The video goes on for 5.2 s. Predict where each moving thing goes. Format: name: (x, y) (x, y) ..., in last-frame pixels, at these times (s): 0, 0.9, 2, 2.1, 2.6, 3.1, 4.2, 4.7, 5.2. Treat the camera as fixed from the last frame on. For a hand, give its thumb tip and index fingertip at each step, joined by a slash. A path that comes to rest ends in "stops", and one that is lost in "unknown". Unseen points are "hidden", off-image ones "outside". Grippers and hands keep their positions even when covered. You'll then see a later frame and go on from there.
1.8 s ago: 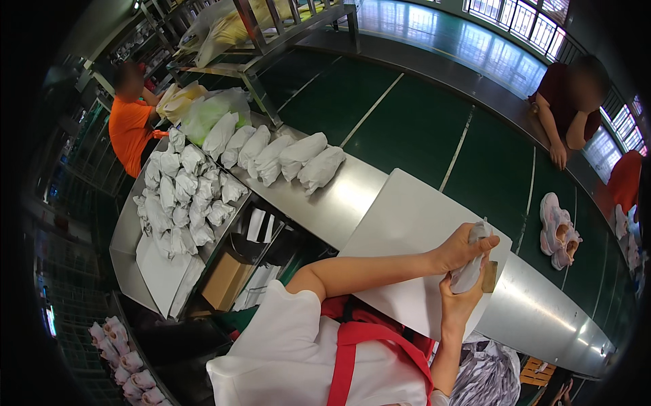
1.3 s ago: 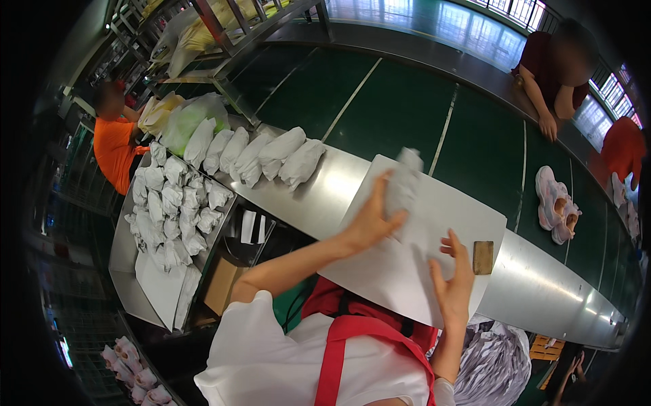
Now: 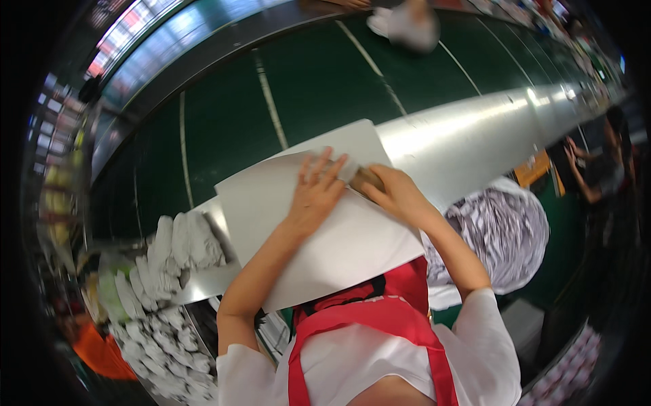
small brown block: (366, 182) (371, 165) stops
white wrapping paper sheet: (320, 228) (322, 244) (331, 270) (336, 270) (321, 260) (376, 266) (355, 255) (351, 255) (344, 273)
crumpled lilac tissue paper: hidden (430, 241) (488, 216) (472, 206) (405, 207) (404, 206) (414, 204) (418, 200) (402, 211)
crumpled lilac tissue paper: hidden hidden hidden hidden hidden hidden hidden (472, 236) (403, 206)
left hand: (338, 191)/(340, 187) (320, 189)/(320, 192) (328, 221)/(334, 217) (337, 234)/(343, 232) (302, 208)/(308, 203) (354, 195)/(362, 197) (369, 207)/(372, 203) (386, 205)/(385, 203) (356, 213)/(354, 211)
right hand: (367, 184)/(369, 172) (421, 255)/(436, 242) (502, 223)/(505, 217) (494, 217)/(500, 206) (460, 208)/(460, 192) (430, 214)/(427, 205) (434, 241)/(436, 238) (478, 239)/(490, 238) (407, 212)/(398, 177)

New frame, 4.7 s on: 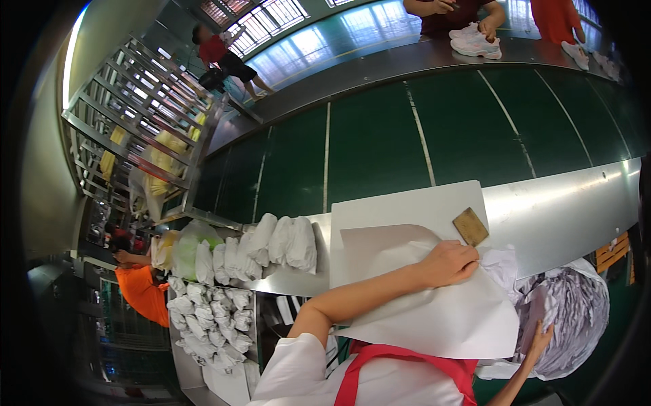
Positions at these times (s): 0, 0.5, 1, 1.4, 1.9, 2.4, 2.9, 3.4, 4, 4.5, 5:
white wrapping paper sheet: (427, 299) (416, 312) (398, 320) (419, 311) (395, 272) (410, 285) (441, 270) (400, 283) (422, 252) (409, 251) (402, 249)
crumpled lilac tissue paper: (499, 266) (483, 272) (460, 279) hidden hidden hidden hidden hidden hidden hidden hidden
crumpled lilac tissue paper: (537, 315) (485, 267) (492, 207) (486, 250) (437, 194) (436, 225) (435, 251) (432, 273) hidden hidden hidden
left hand: (471, 264)/(471, 262) (445, 263)/(444, 261) (415, 258)/(407, 258) (440, 235)/(433, 232) (417, 203)/(406, 199) (426, 238)/(404, 178) (437, 280)/(432, 227) (382, 237)/(433, 240) (412, 245)/(421, 222) (409, 227)/(408, 217) (397, 217)/(410, 227)
right hand: (541, 319)/(553, 320) (486, 273)/(488, 240) (504, 213)/(506, 195) (446, 261)/(439, 235) (423, 311)/(476, 238) (417, 267)/(432, 221) (460, 244)/(466, 221) (397, 329)/(380, 329) (410, 279)/(431, 238) (396, 281)/(424, 225) (404, 283)/(420, 239)

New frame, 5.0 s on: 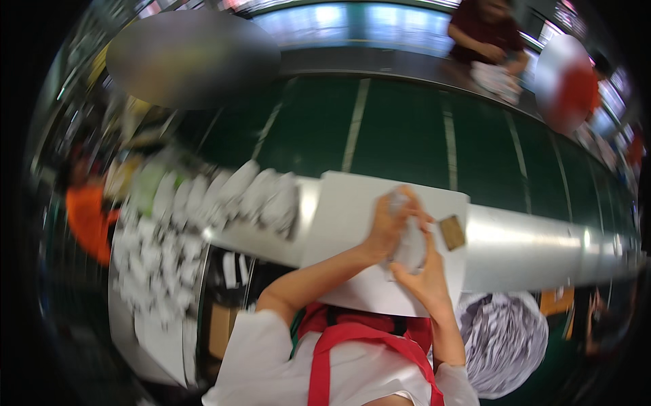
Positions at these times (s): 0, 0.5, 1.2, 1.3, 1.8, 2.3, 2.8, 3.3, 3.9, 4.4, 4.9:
white wrapping paper sheet: (409, 233) (403, 212) (195, 199) (196, 198) (196, 199) hidden hidden hidden hidden hidden hidden
white wrapping paper sheet: hidden hidden (379, 247) (379, 247) (383, 252) (375, 265) (352, 253) stops
left hand: (411, 202)/(414, 216) (418, 246)/(390, 183) (205, 194)/(191, 187) (203, 188)/(186, 181) (414, 243)/(421, 236) (409, 233)/(413, 235) (406, 229)/(405, 231) (403, 226)/(402, 228) stops
right hand: (391, 269)/(412, 230) (399, 253)/(416, 222) (452, 241)/(462, 222) (454, 238)/(465, 220) (447, 226)/(454, 218) (445, 226)/(450, 223) (477, 313)/(475, 312) (423, 335)/(434, 332) (462, 342)/(460, 339) (444, 330)/(453, 325) (434, 324)/(441, 321)

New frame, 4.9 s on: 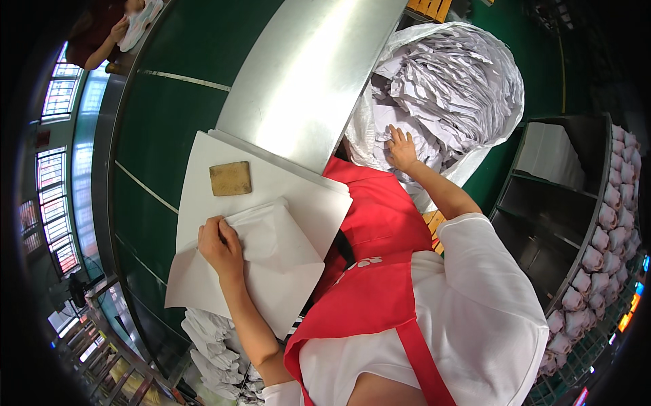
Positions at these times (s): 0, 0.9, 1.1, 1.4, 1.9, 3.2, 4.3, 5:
white wrapping paper sheet: (254, 266) (255, 264) (253, 265) (255, 264) (256, 263) (268, 255) (270, 264) (269, 263)
lilac tissue paper sheet: (399, 137) (440, 77) (420, 52) hidden hidden hidden hidden hidden
crumpled lilac tissue paper: hidden hidden hidden (405, 145) (408, 114) (457, 53) (210, 153) (215, 165)
left hand: (221, 222)/(224, 222) (222, 221)/(225, 221) (220, 222)/(224, 222) (221, 220)/(224, 220) (222, 219)/(226, 219) (229, 217)/(230, 220) (209, 229)/(210, 220) (219, 199)/(213, 182)
right hand: (391, 154)/(391, 144) (470, 110)/(462, 104) (423, 123)/(424, 121) (403, 153)/(403, 147) (428, 137)/(429, 130) (508, 50)/(493, 39) (243, 104)/(236, 98) (242, 143)/(228, 125)

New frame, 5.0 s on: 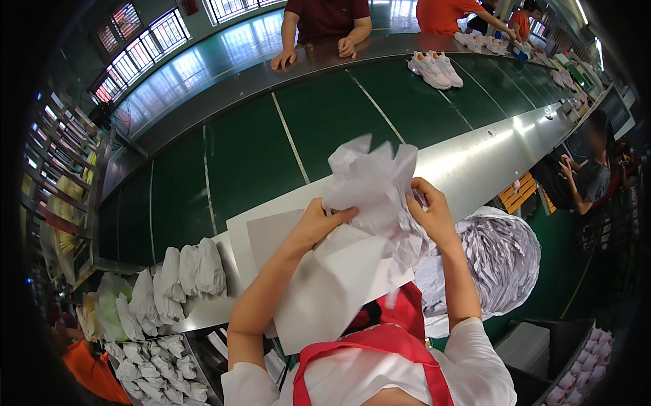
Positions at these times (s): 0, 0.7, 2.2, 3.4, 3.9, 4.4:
white wrapping paper sheet: (315, 279) (314, 274) (332, 286) (339, 245) (320, 297) (324, 228)
crumpled lilac tissue paper: (374, 193) (374, 187) hidden (398, 178) hidden hidden
left hand: (353, 210)/(349, 199) (322, 201)/(324, 196) (327, 221)/(317, 169) (296, 251)/(313, 224) (350, 235)/(348, 244) (326, 219)/(319, 205)
right hand: (408, 198)/(405, 183) (428, 190)/(430, 165) (331, 274)/(332, 198) (367, 254)/(363, 250) (332, 323)/(311, 315) (330, 247)/(344, 199)

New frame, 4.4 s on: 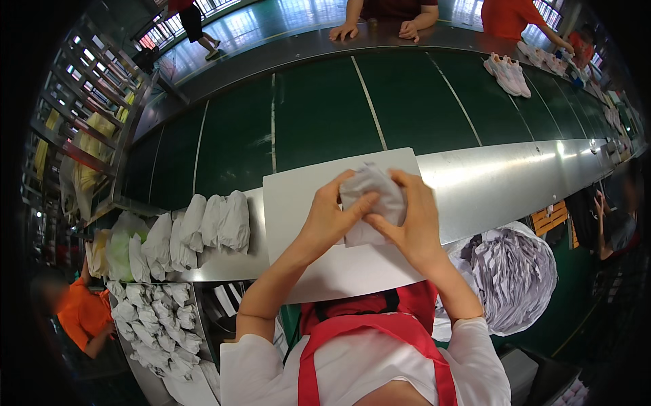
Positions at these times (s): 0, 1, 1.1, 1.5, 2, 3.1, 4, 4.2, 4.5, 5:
white wrapping paper sheet: (371, 203) (363, 200) (362, 186) (240, 206) (252, 223) stops
white wrapping paper sheet: hidden hidden hidden (343, 227) (343, 227) (325, 250) (313, 245) (317, 245) (322, 250) (322, 250)
crumpled lilac tissue paper: hidden hidden hidden hidden hidden (458, 273) (456, 277) (496, 261) (474, 209) (386, 190)
left hand: (373, 194)/(367, 179) (355, 188)/(347, 172) (366, 212)/(333, 173) (252, 215)/(232, 199) (298, 194)/(297, 186) (362, 208)/(356, 210) (360, 203)/(354, 205) (359, 199)/(362, 192) (378, 207)/(383, 170) (361, 191)/(373, 188)
right hand: (369, 224)/(395, 178) (359, 231)/(377, 198) (355, 229)/(374, 191) (399, 204)/(404, 179) (401, 199)/(409, 177) (474, 263)/(473, 261) (461, 282)/(468, 277) (503, 283)/(503, 276) (477, 257)/(477, 240) (377, 241)/(383, 199)

